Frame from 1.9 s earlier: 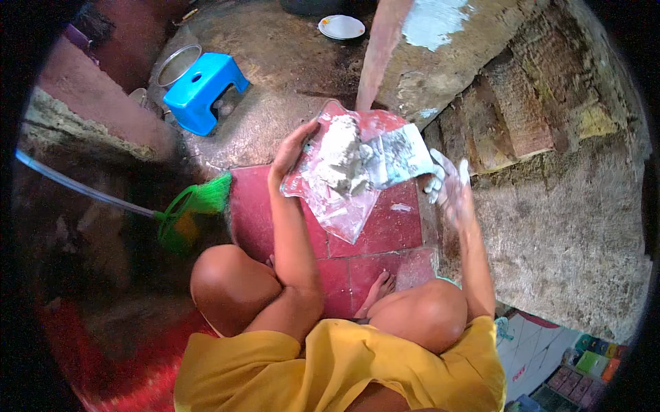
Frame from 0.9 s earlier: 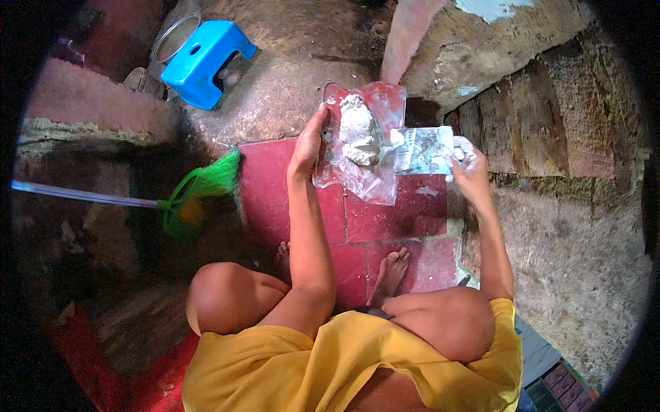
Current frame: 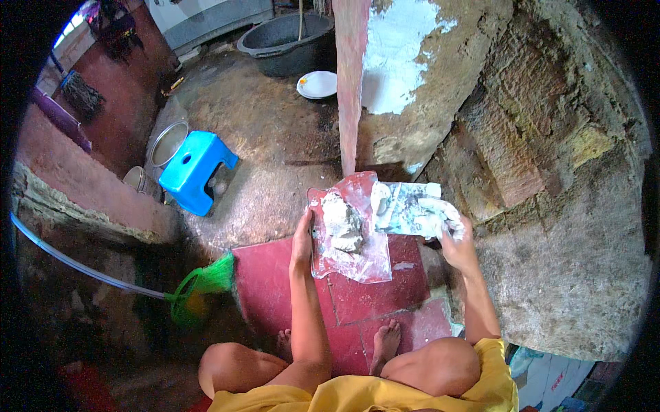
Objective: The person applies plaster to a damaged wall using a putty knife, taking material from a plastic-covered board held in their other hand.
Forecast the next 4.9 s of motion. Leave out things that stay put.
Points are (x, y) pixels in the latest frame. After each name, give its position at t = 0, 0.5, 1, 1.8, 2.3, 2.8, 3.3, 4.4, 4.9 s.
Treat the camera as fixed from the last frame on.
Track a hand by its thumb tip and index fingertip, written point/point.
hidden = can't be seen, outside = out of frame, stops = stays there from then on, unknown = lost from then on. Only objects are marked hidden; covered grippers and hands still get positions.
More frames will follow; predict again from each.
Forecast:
clear board with plaster: (349, 229) (365, 222) (364, 221) (371, 225) (367, 225) (361, 231) (340, 224) (286, 216) (273, 212)
putty knife: (408, 208) (491, 145) (474, 52) (469, 53) (492, 53) (416, 194) (406, 224) (477, 87) (424, 51)
left hand: (307, 211)/(321, 205) (319, 201)/(339, 196) (323, 196)/(347, 191) (330, 199)/(356, 194) (325, 198)/(351, 194) (321, 199)/(339, 196) (296, 208)/(309, 200) (242, 223)/(240, 210) (225, 215)/(237, 205)
right hand: (432, 225)/(431, 206) (516, 166)/(535, 143) (505, 71)/(505, 71) (490, 71)/(505, 86) (516, 78)/(531, 81) (441, 200)/(432, 196) (427, 223)/(424, 220) (464, 93)/(484, 76) (386, 58)/(413, 39)

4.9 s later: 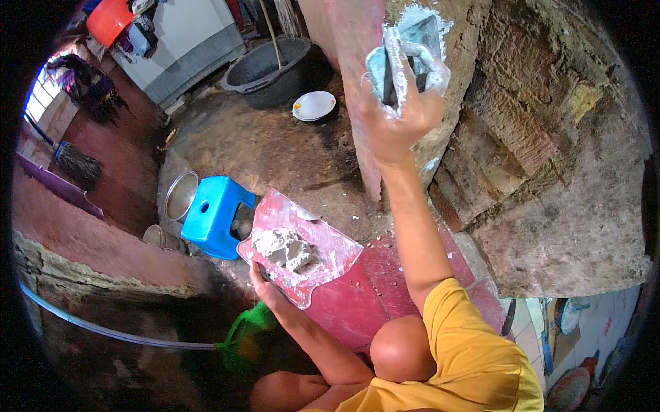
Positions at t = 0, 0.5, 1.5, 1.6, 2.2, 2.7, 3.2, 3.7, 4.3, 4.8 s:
clear board with plaster: (296, 248) (295, 252) (370, 241) (376, 242) (325, 240) (320, 251) stops
putty knife: (408, 57) (371, 57) (450, 193) (447, 214) (455, 205) (410, 61) (432, 48) (403, 47) (416, 26) (401, 21)
left hand: (250, 263)/(259, 249) (249, 264)/(258, 252) (321, 235)/(332, 227) (333, 230)/(346, 220) (276, 248)/(287, 235) (273, 264)/(285, 245) stops
right hand: (371, 74)/(395, 47) (327, 75)/(363, 36) (474, 203)/(483, 178) (459, 227)/(460, 205) (463, 218)/(457, 205) (426, 69)/(441, 48) (446, 49)/(460, 37) (425, 45)/(437, 27) (436, 30)/(450, 12) (420, 17)/(437, 2)

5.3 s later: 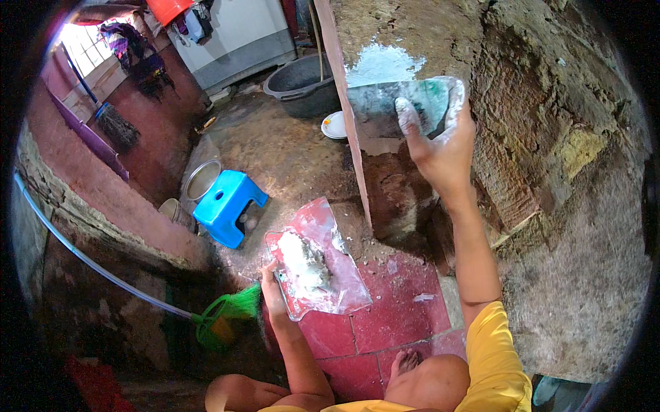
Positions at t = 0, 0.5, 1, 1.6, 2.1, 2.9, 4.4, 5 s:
putty knife: (399, 109) (432, 104) (457, 87) (478, 106) (468, 125) (461, 99) (452, 74) (455, 73)
right hand: (407, 105)/(431, 87) (437, 104)/(460, 88) (455, 85)/(480, 79) (480, 104)/(506, 101) (467, 125)/(497, 119) (461, 104)/(488, 100) (448, 69)/(483, 61) (455, 75)/(484, 64)

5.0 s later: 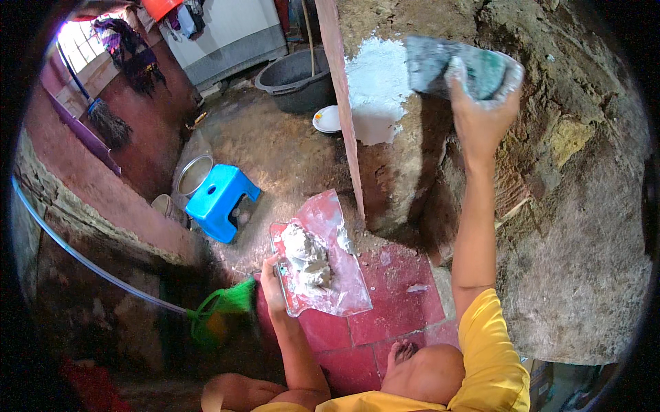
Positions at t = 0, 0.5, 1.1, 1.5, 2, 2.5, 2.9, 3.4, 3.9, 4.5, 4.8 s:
clear board with plaster: (319, 259) (319, 258) (330, 266) (323, 277) (329, 295) (334, 284) (330, 276) (331, 265) stops
putty knife: (455, 69) (425, 120) (376, 235) (400, 241) (385, 247) (368, 286) (397, 228) (393, 223) (416, 228) (438, 188) (434, 127)
left hand: (274, 257)/(288, 249) (271, 258)/(285, 248) (287, 246)/(307, 239) (284, 250)/(301, 247) (300, 259)/(313, 261) (304, 257)/(318, 259) (295, 256)/(310, 254) (287, 249)/(303, 243) stops
right hand: (454, 71)/(483, 60) (426, 123)/(455, 115) (387, 220)/(384, 204) (408, 229)/(407, 217) (385, 230)/(383, 221) (367, 268)/(362, 259) (415, 230)/(421, 204) (401, 272)/(426, 207) (429, 234)/(441, 206) (442, 212)/(460, 199) (450, 157)/(462, 150)

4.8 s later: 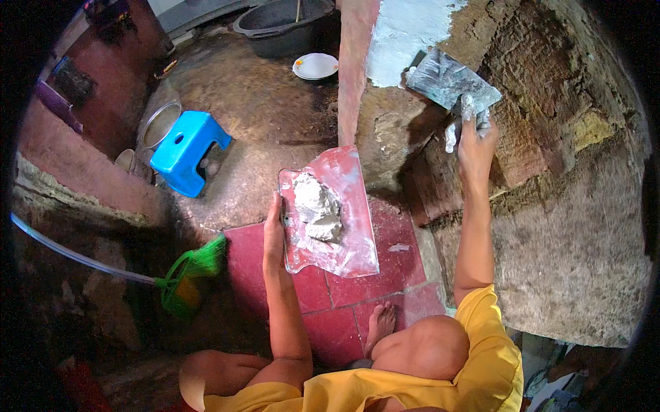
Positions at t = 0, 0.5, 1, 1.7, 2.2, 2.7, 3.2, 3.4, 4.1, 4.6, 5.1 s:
clear board with plaster: (328, 214) (326, 215) (328, 216) (326, 215) (327, 216) (326, 216) (319, 221) (312, 226) (322, 242) (317, 241) (323, 245)
putty knife: (453, 83) (460, 79) (441, 88) (445, 83) (440, 70) (462, 73) (363, 202) (377, 208) (380, 202) (406, 176) (390, 197)
left hand: (274, 195)/(294, 190) (273, 198)/(290, 192) (275, 198)/(290, 192) (276, 197)/(293, 191) (275, 198)/(290, 192) (276, 198)/(293, 192) (266, 199)/(288, 189) (263, 201)/(285, 193) (281, 210)/(296, 209) (277, 206)/(290, 205) (294, 207)/(306, 208)
right hand: (467, 115)/(476, 112) (474, 107)/(473, 107) (457, 116)/(453, 118) (464, 112)/(461, 112) (459, 98)/(456, 97) (478, 106)/(471, 105) (385, 201)/(383, 208) (399, 207)/(395, 212) (405, 203)/(395, 196) (432, 174)/(433, 161) (405, 186)/(400, 174)

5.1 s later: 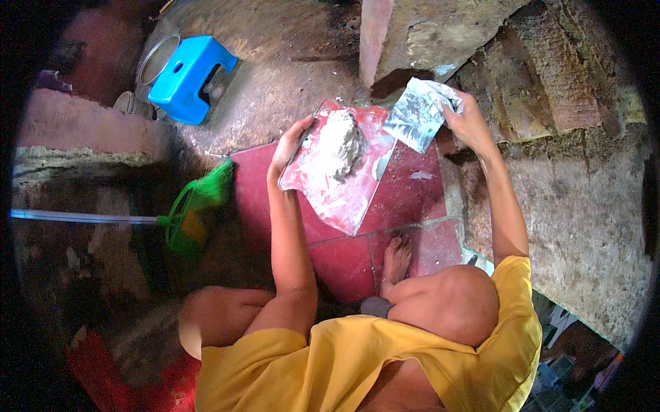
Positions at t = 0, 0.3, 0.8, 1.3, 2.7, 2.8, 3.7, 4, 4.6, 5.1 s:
clear board with plaster: (338, 163) (340, 156) (338, 146) (334, 144) (337, 147) (336, 147) (340, 139) (340, 139) (337, 135) (292, 128)
putty knife: (419, 114) (392, 154) (394, 164) (510, 7) outside outside (449, 94) (409, 124) (400, 131) (494, 68)
left hand: (306, 119)/(321, 120) (308, 121)/(322, 120) (297, 121)/(313, 117) (290, 118)/(305, 115) (295, 117)/(311, 117) (294, 117)/(310, 117) (290, 112)/(307, 107) (290, 110)/(309, 102) (288, 112)/(308, 105) (240, 128)/(260, 111)
right hand: (437, 104)/(431, 91) (416, 135)/(407, 120) (429, 172)/(423, 135) (541, 48)/(534, 47) (540, 25)/(540, 23) (539, 24)/(540, 23) (490, 115)/(495, 98) (437, 125)/(429, 118) (425, 134)/(419, 125) (478, 90)/(486, 78)

